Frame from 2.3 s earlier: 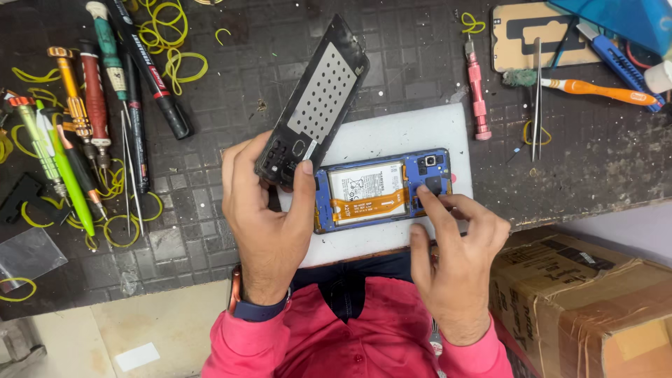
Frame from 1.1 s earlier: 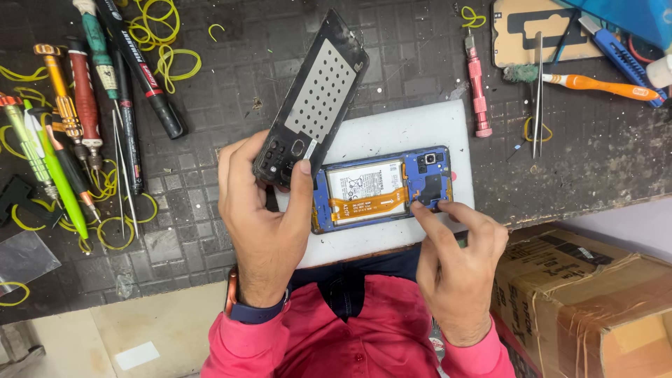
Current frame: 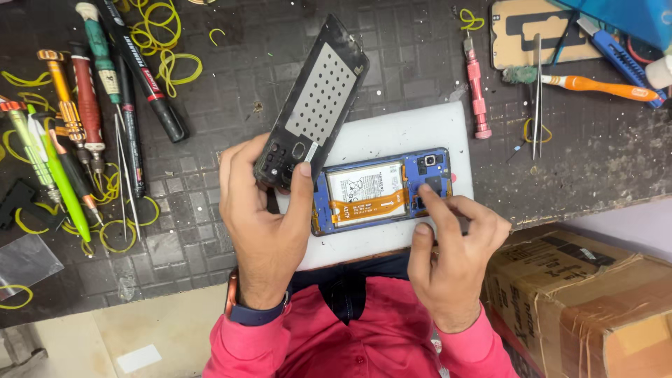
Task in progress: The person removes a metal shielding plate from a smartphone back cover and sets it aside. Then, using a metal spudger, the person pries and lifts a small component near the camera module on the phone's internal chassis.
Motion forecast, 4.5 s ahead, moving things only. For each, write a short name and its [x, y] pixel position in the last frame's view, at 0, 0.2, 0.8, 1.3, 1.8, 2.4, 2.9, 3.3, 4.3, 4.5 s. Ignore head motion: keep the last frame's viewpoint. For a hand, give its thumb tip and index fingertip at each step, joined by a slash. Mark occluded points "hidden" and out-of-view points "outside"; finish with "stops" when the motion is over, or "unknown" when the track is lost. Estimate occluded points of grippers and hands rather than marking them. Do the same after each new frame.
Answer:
black phone back cover with perforated gray sheet: [313, 104] [312, 105] [310, 105] [349, 139] [379, 197] [379, 245] [331, 214] [341, 225] [347, 226] [346, 222]
left hand: [300, 166]/[278, 135] [301, 167]/[277, 135] [292, 167]/[271, 144] [320, 196]/[302, 162] [321, 206]/[315, 176] [323, 225]/[332, 202] [339, 235]/[341, 218] [348, 246]/[350, 217] [344, 249]/[328, 245] [341, 240]/[328, 237]
right hand: [425, 224]/[426, 190] [421, 223]/[418, 190] [416, 221]/[421, 190] [349, 235]/[346, 229] [366, 266]/[372, 276] [437, 224]/[444, 213] [384, 235]/[389, 225] [383, 216]/[394, 205] [380, 214]/[391, 214] [379, 214]/[394, 216]

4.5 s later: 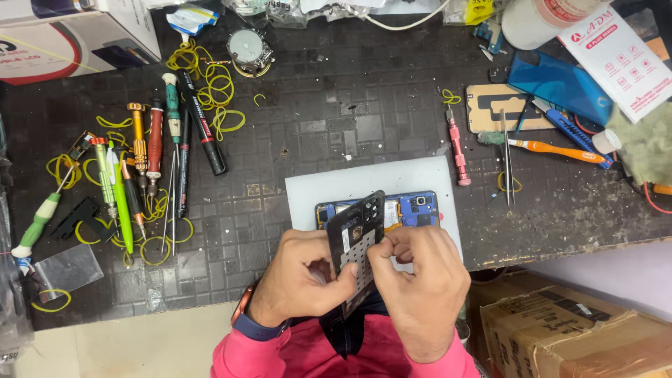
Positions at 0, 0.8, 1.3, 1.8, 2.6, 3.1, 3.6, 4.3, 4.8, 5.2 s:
black phone back cover with perforated gray sheet: [356, 252] [351, 253] [354, 255] [354, 257] [354, 252] [353, 252] [349, 263] [375, 255] [405, 261] [404, 266]
left hand: [352, 269]/[341, 267] [350, 268]/[346, 259] [352, 279]/[347, 266] [355, 280]/[352, 262] [350, 271]/[354, 246] [348, 268]/[355, 246] [345, 268]/[348, 244] [315, 217]/[313, 208] [337, 237]/[339, 230] [345, 241]/[341, 231]
right hand: [382, 244]/[394, 243] [404, 237]/[403, 237] [376, 243]/[385, 240] [378, 246]/[388, 246] [414, 273]/[411, 276] [458, 294]/[455, 291] [379, 266]/[381, 251] [414, 261]/[415, 246] [443, 253]/[446, 235] [440, 257]/[441, 239]

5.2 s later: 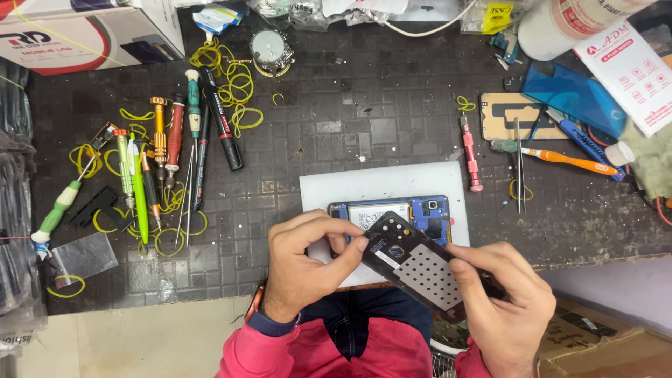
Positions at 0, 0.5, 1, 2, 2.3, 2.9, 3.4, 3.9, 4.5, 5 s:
black phone back cover with perforated gray sheet: [420, 269] [422, 266] [423, 261] [426, 270] [427, 273] [403, 233] [394, 226] [389, 231] [358, 225] [383, 235]
left hand: [361, 241]/[358, 230] [360, 238]/[355, 228] [362, 232]/[354, 231] [364, 242]/[359, 237] [363, 246]/[360, 246] [359, 268]/[347, 266] [359, 261]/[344, 268] [373, 309]/[348, 288] [361, 280]/[359, 274] [372, 291]/[345, 293]
right hand: [456, 262]/[459, 243] [456, 260]/[459, 246] [454, 255]/[457, 243] [461, 264]/[466, 252] [461, 267]/[466, 254] [447, 256]/[446, 224] [431, 261]/[440, 225] [416, 261]/[430, 233] [404, 275]/[409, 264] [399, 274]/[407, 267]

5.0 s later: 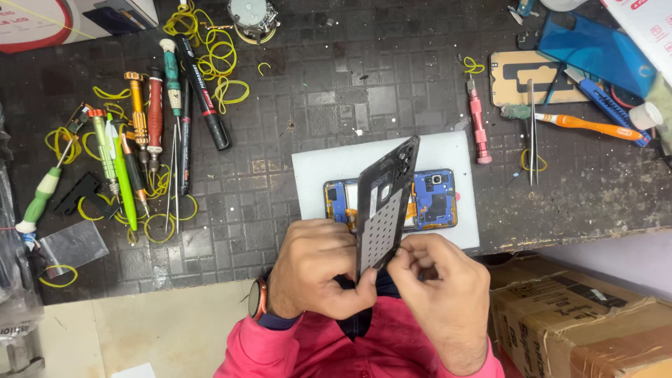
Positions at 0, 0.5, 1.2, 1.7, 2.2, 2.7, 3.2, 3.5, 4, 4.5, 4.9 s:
black phone back cover with perforated gray sheet: [382, 213] [378, 217] [359, 217] [366, 221] [369, 221] [365, 224] [346, 216] [345, 217] [353, 221] [371, 228] [379, 228]
left hand: [370, 273]/[341, 276] [374, 266]/[359, 265] [365, 270]/[361, 264] [366, 273]/[360, 266] [368, 272]/[359, 268] [369, 270]/[364, 263] [360, 268]/[359, 260] [358, 270]/[361, 260] [363, 272]/[360, 266] [359, 279]/[336, 281] [362, 280]/[333, 282]
right hand: [399, 253]/[408, 246] [405, 245]/[413, 240] [442, 244]/[440, 256] [402, 251]/[406, 244] [397, 251]/[405, 251] [403, 250]/[413, 253] [513, 257]/[493, 261] [452, 251]/[443, 253] [403, 252]/[410, 245] [403, 208]/[411, 199] [406, 211]/[414, 207]

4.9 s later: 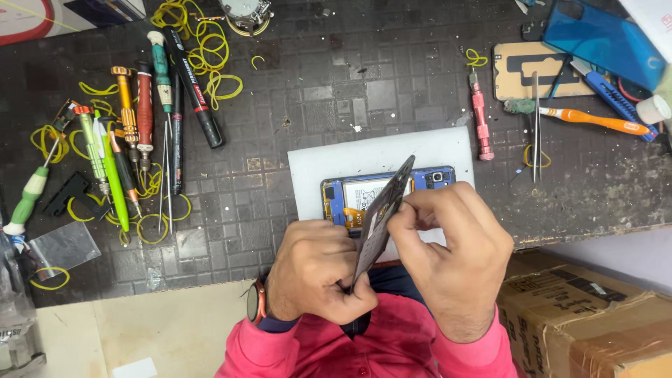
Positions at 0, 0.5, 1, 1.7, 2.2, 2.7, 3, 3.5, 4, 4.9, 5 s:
black phone back cover with perforated gray sheet: [378, 225] [372, 223] [373, 228] [378, 228] [367, 227] [360, 230] [382, 234] [380, 253] [373, 257] [438, 236] [436, 237]
left hand: [360, 278]/[332, 281] [357, 274]/[327, 282] [357, 279]/[334, 280] [358, 279]/[327, 281] [348, 281]/[318, 284] [353, 286]/[348, 282] [358, 251]/[327, 264] [348, 252]/[336, 255] [342, 255]/[329, 262] [368, 253]/[365, 245] [374, 253]/[367, 244]
right hand: [406, 207]/[414, 204] [460, 215]/[457, 227] [403, 210]/[411, 206] [425, 208]/[433, 207] [501, 197]/[512, 190] [393, 251]/[403, 229] [414, 260]/[425, 242] [413, 276]/[424, 264] [411, 276]/[420, 265] [457, 265]/[479, 259] [451, 267]/[476, 260]

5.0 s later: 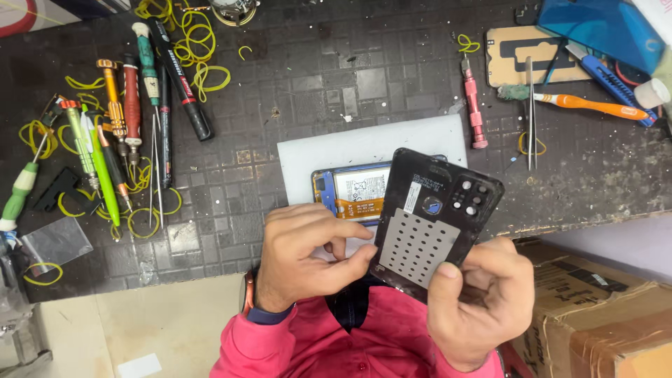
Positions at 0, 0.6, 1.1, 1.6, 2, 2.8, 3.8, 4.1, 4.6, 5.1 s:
black phone back cover with perforated gray sheet: [430, 228] [384, 237] [404, 232] [429, 235] [420, 231] [450, 223] [400, 258] [416, 239] [454, 209] [430, 204]
left hand: [368, 245]/[360, 236] [358, 236]/[344, 238] [359, 230]/[340, 234] [329, 229]/[317, 244] [366, 249]/[353, 242] [213, 267]/[239, 246] [358, 254]/[342, 253] [360, 249]/[339, 250] [341, 241]/[326, 243] [364, 250]/[340, 256]
right hand: [446, 258]/[471, 250] [397, 272]/[419, 276] [420, 260]/[439, 255] [448, 261]/[469, 257] [437, 263]/[463, 258] [470, 254]/[492, 253] [417, 293]/[441, 283] [422, 274]/[447, 270] [466, 253]/[491, 249] [448, 235]/[464, 234]

